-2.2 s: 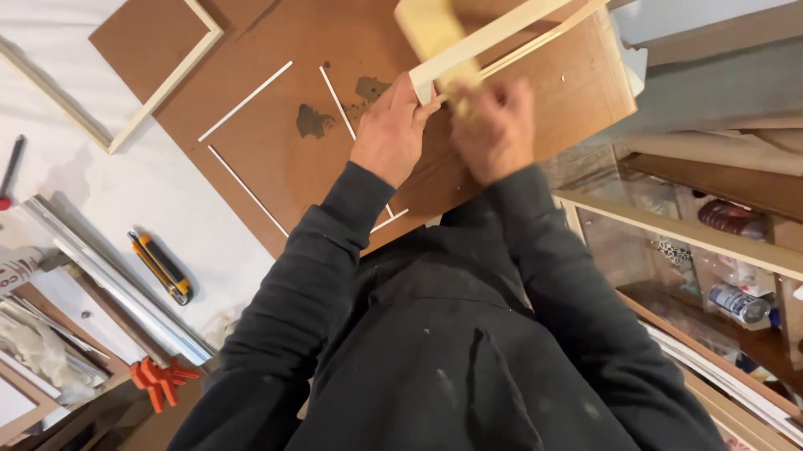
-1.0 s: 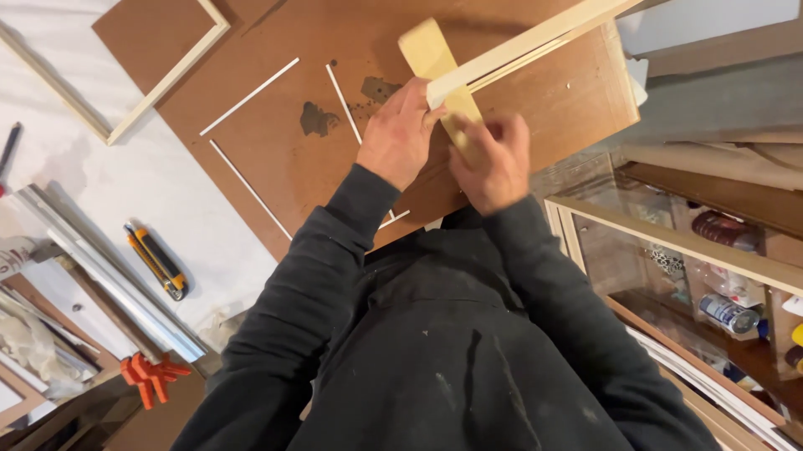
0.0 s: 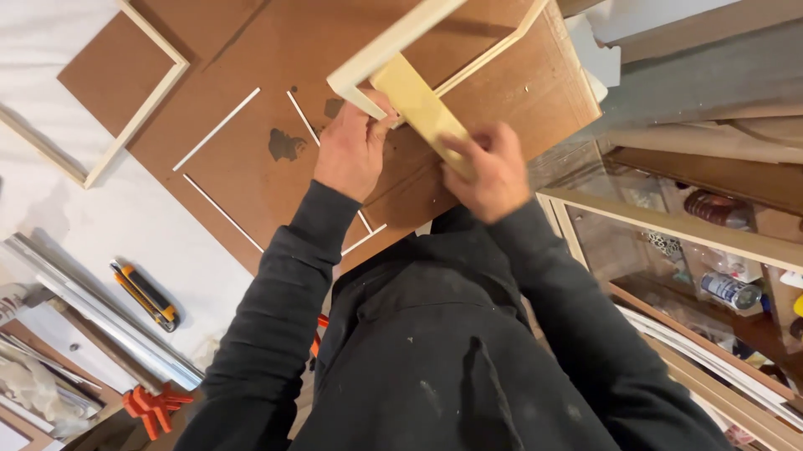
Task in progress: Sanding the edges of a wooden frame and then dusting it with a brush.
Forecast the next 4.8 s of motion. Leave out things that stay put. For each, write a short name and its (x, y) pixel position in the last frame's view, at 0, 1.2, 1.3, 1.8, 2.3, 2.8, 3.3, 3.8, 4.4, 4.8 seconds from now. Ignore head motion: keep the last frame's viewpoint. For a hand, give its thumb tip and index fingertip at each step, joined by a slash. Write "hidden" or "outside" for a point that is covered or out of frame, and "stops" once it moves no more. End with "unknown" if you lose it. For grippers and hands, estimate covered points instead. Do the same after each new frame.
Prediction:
light wooden picture frame: (442, 40) (401, 37) (402, 37) (391, 42) (385, 45) (386, 48) (375, 41) (376, 40) (381, 48) (435, 80)
yellow sanding block: (424, 110) (478, 68) (436, 71) (415, 78) (418, 79) (394, 118) (384, 111) (521, 80) (421, 82) (419, 76)
left hand: (389, 114)/(383, 107) (343, 78)/(336, 64) (344, 77)/(337, 63) (332, 80)/(325, 66) (326, 79)/(317, 67) (328, 83)/(320, 70) (321, 84)/(312, 70) (324, 83)/(315, 69) (355, 116)/(345, 108) (388, 142)/(379, 134)
right hand: (455, 171)/(455, 135) (504, 124)/(506, 93) (464, 131)/(463, 97) (434, 143)/(435, 107) (432, 140)/(436, 106) (417, 177)/(416, 143) (418, 164)/(406, 133) (553, 122)/(546, 94) (460, 139)/(454, 103) (451, 146)/(447, 110)

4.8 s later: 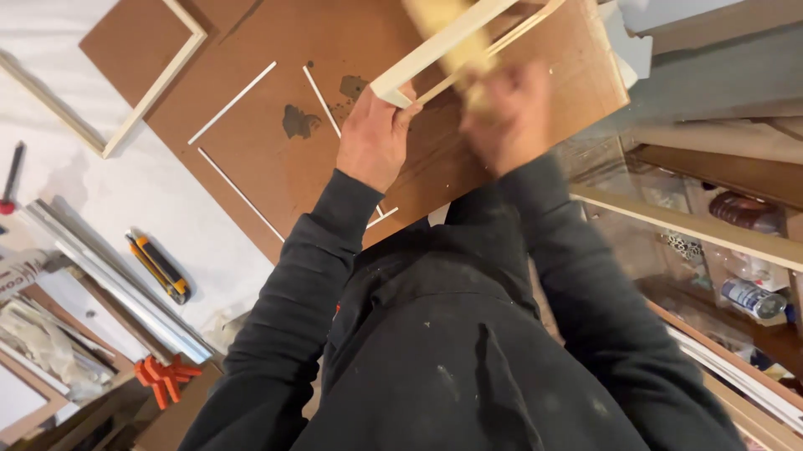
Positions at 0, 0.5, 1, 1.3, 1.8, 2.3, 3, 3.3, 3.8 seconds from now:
light wooden picture frame: (470, 41) (525, 50) (504, 72) (495, 83) (489, 167) (477, 89) (482, 84) (492, 88) (489, 83)
yellow sanding block: (452, 40) (571, 198) (536, 198) (574, 130) (564, 150) (653, 128) (484, 56) (496, 76) (517, 62)
left hand: (415, 105)/(407, 95) outside unknown
right hand: (477, 118)/(478, 78) (563, 254)/(580, 228) (550, 251)/(561, 221) (597, 165)/(572, 138) (586, 186)/(568, 145) (641, 168)/(642, 144) (486, 121)/(495, 86) (500, 144)/(503, 108) (505, 109)/(512, 86)

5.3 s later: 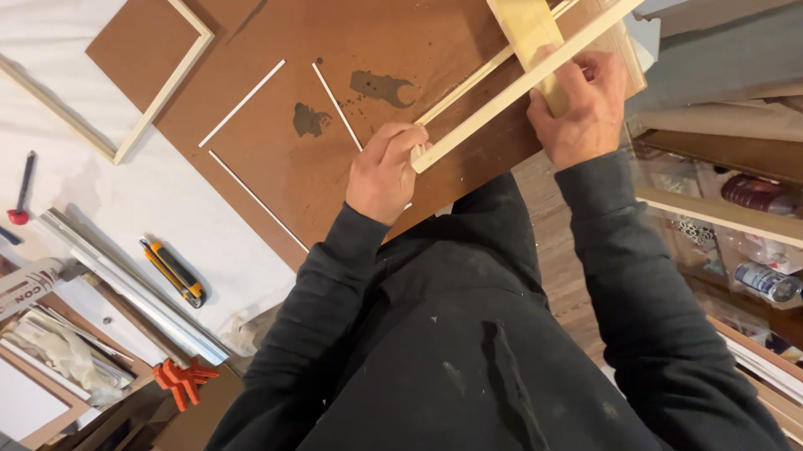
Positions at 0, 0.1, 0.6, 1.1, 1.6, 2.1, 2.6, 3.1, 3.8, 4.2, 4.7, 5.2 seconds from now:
light wooden picture frame: (517, 73) (515, 70) (509, 79) (515, 73) (519, 73) (532, 63) (531, 60) (488, 24) (453, 5) (438, 6) (442, 6) (494, 34)
yellow sanding block: (532, 40) (508, 38) (431, 63) (436, 84) (461, 94) (527, 43) (565, 25) (571, 13) (514, 75) (440, 86) (517, 28) (535, 23)
left hand: (409, 152)/(421, 132) (410, 149)/(422, 132) (410, 149)/(419, 134) (414, 152)/(420, 136) (411, 151)/(422, 135) (408, 152)/(421, 132) (405, 151)/(420, 129) (417, 103)/(416, 96) (382, 60)/(378, 52) (365, 54)/(364, 46) (369, 55)/(366, 46) (419, 110)/(411, 99)
right hand: (538, 100)/(546, 57) (516, 106)/(515, 69) (469, 121)/(469, 83) (480, 125)/(478, 98) (496, 145)/(501, 112) (529, 119)/(540, 85) (557, 97)/(569, 57) (554, 97)/(565, 49) (537, 133)/(538, 92) (461, 150)/(461, 110) (507, 88)/(522, 47) (540, 97)/(546, 56)

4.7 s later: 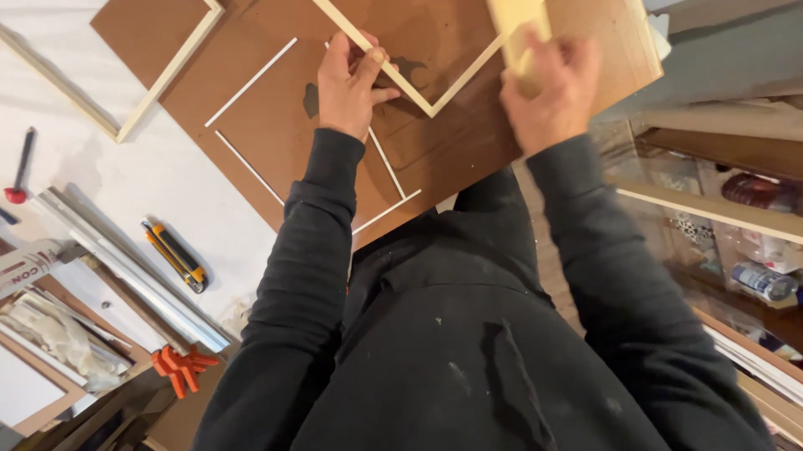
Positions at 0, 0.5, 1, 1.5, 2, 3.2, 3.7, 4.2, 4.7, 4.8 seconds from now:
light wooden picture frame: (449, 10) (501, 35) (542, 85) (528, 95) (519, 95) (542, 91) (542, 93) (538, 81) stops
yellow sanding block: (522, 31) (539, 27) (446, 90) (575, 42) (572, 46) (537, 60) (611, 83) (580, 23) stops
left hand: (377, 56)/(375, 48) (428, 109)/(420, 98) (439, 134)/(438, 119) (449, 135)/(446, 125) (503, 156)/(507, 134) (509, 97)/(514, 93) (510, 98)/(516, 94) (508, 105)/(509, 97) (440, 148)/(428, 120) (444, 141)/(442, 122)
right hand: (511, 89)/(526, 49) (543, 98)/(550, 58) (468, 157)/(471, 115) (576, 103)/(588, 56) (575, 94)/(587, 49) (551, 124)/(570, 83) (609, 135)/(626, 99) (584, 82)/(599, 38) stops

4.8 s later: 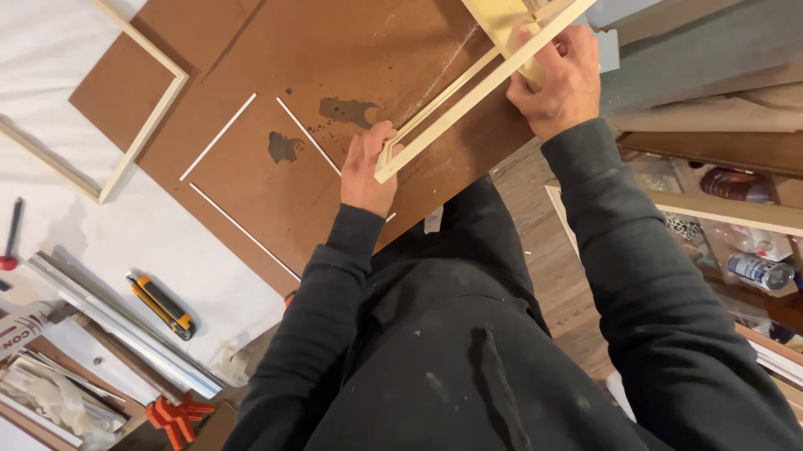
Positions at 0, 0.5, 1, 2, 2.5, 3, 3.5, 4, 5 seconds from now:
light wooden picture frame: (477, 78) (484, 83) (452, 65) (415, 34) (409, 36) (426, 50) (444, 69) (451, 76) (422, 42)
yellow sanding block: (508, 28) (494, 79) (499, 78) (499, 87) (483, 82) (495, 60) (485, 52) (508, 31) (562, 166)
left hand: (397, 148)/(390, 129) (396, 140)/(395, 125) (398, 140)/(393, 125) (396, 134)/(368, 101) (395, 140)/(365, 107) (393, 142)/(370, 113) (392, 144)/(384, 135) (388, 141)/(382, 130) (408, 157)/(384, 139)
right hand: (523, 76)/(524, 36) (515, 136)/(517, 103) (516, 137)/(517, 97) (524, 141)/(518, 108) (511, 131)/(505, 96) (514, 122)/(514, 85) (499, 115)/(499, 77) (512, 98)/(518, 61) (565, 211)/(556, 169)

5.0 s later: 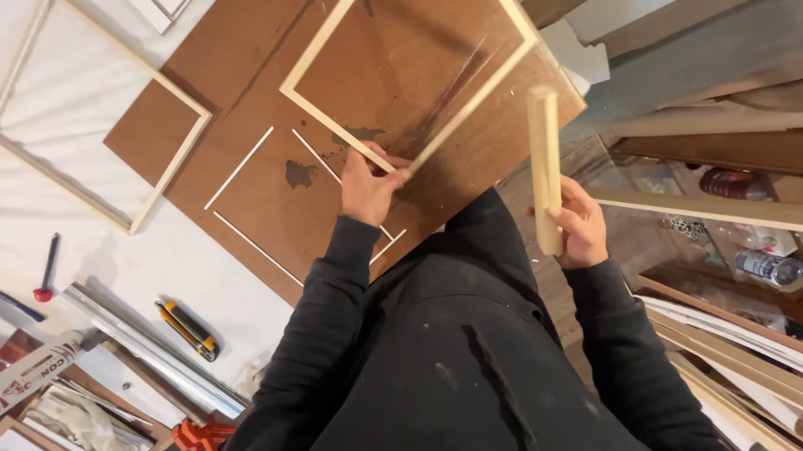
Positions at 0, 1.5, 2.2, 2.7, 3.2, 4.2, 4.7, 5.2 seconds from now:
light wooden picture frame: (409, 65) (452, 85) (470, 101) (457, 100) (475, 98) (461, 77) (460, 84) (450, 78)
yellow sanding block: (546, 169) (490, 68) (428, 82) (429, 115) (442, 108) (494, 69) (431, 73) (411, 111)
left hand: (403, 169)/(380, 154) (404, 149)/(408, 140) (420, 112)/(416, 136) (417, 109)/(421, 124) (418, 110)/(417, 134) (418, 109)/(422, 107) (416, 103)/(419, 110) (415, 102)/(417, 107)
right hand: (551, 210)/(542, 172) (504, 121)/(510, 81) (461, 147)/(461, 102) (464, 155)/(459, 119) (473, 153)/(467, 121) (490, 126)/(490, 92) (464, 132)/(465, 101) (453, 153)/(448, 120)

